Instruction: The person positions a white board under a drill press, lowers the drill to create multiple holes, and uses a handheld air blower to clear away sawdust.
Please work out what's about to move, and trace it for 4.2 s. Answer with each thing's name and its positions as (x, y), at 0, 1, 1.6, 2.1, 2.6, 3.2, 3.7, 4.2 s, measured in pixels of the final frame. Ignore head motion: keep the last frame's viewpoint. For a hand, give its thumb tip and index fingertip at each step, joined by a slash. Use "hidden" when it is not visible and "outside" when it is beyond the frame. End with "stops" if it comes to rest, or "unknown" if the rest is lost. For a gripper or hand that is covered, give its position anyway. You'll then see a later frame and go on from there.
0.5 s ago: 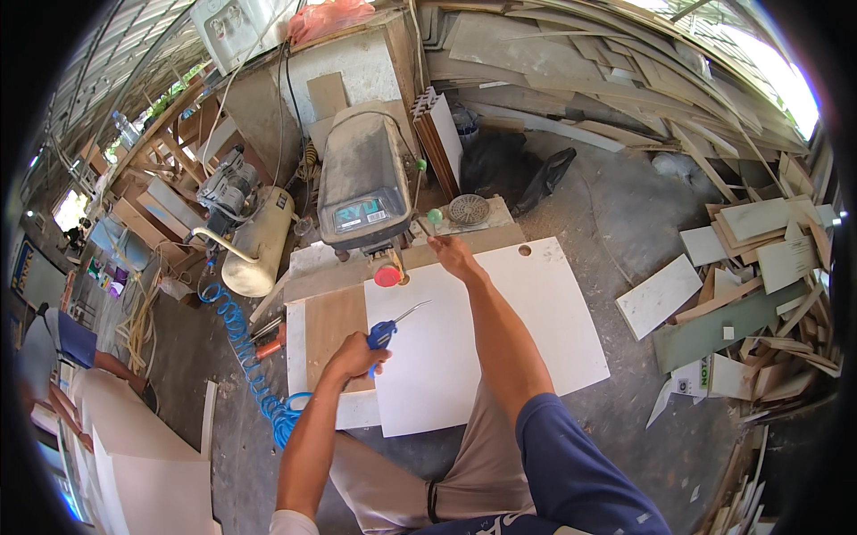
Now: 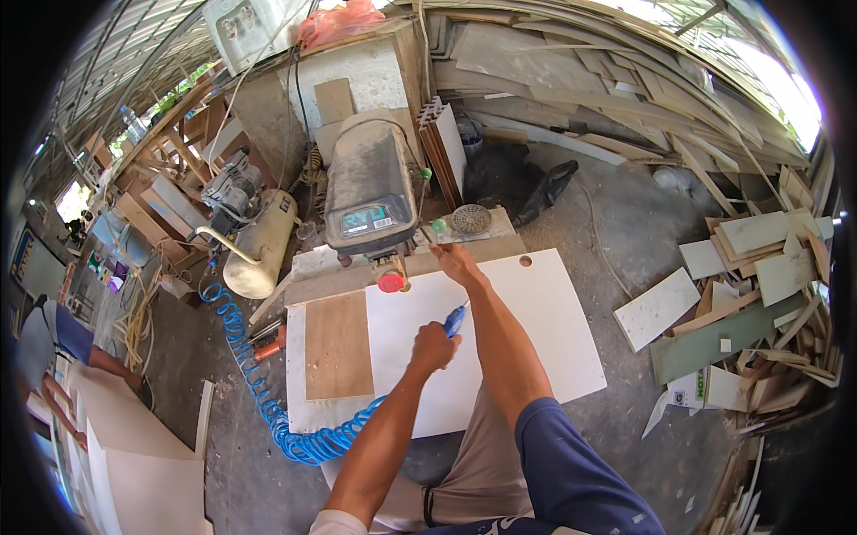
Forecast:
blue air blow gun: (454, 321) (355, 361) (302, 446) (266, 414) (259, 432) (320, 491) stops
drill press feed handle with green knobs: (427, 233) (432, 236) (440, 237) (442, 237) (442, 235) (437, 233) (451, 243) (446, 252)
blue coiled air hose: (268, 401) (250, 377) (238, 385) (230, 393) (239, 382) (242, 400) stops
left hand: (460, 341)/(449, 351) (362, 379)/(350, 388) (303, 459)/(297, 459) (281, 429)/(274, 435) (272, 440)/(265, 444) (332, 490)/(305, 482) (310, 466)/(300, 460) (374, 436)/(359, 429)
right hand: (430, 243)/(430, 249) (432, 246)/(433, 249) (434, 246)/(440, 247) (434, 244)/(438, 245) (437, 245)/(440, 247) (428, 242)/(433, 240) (436, 258)/(444, 252) (428, 257)/(436, 230)

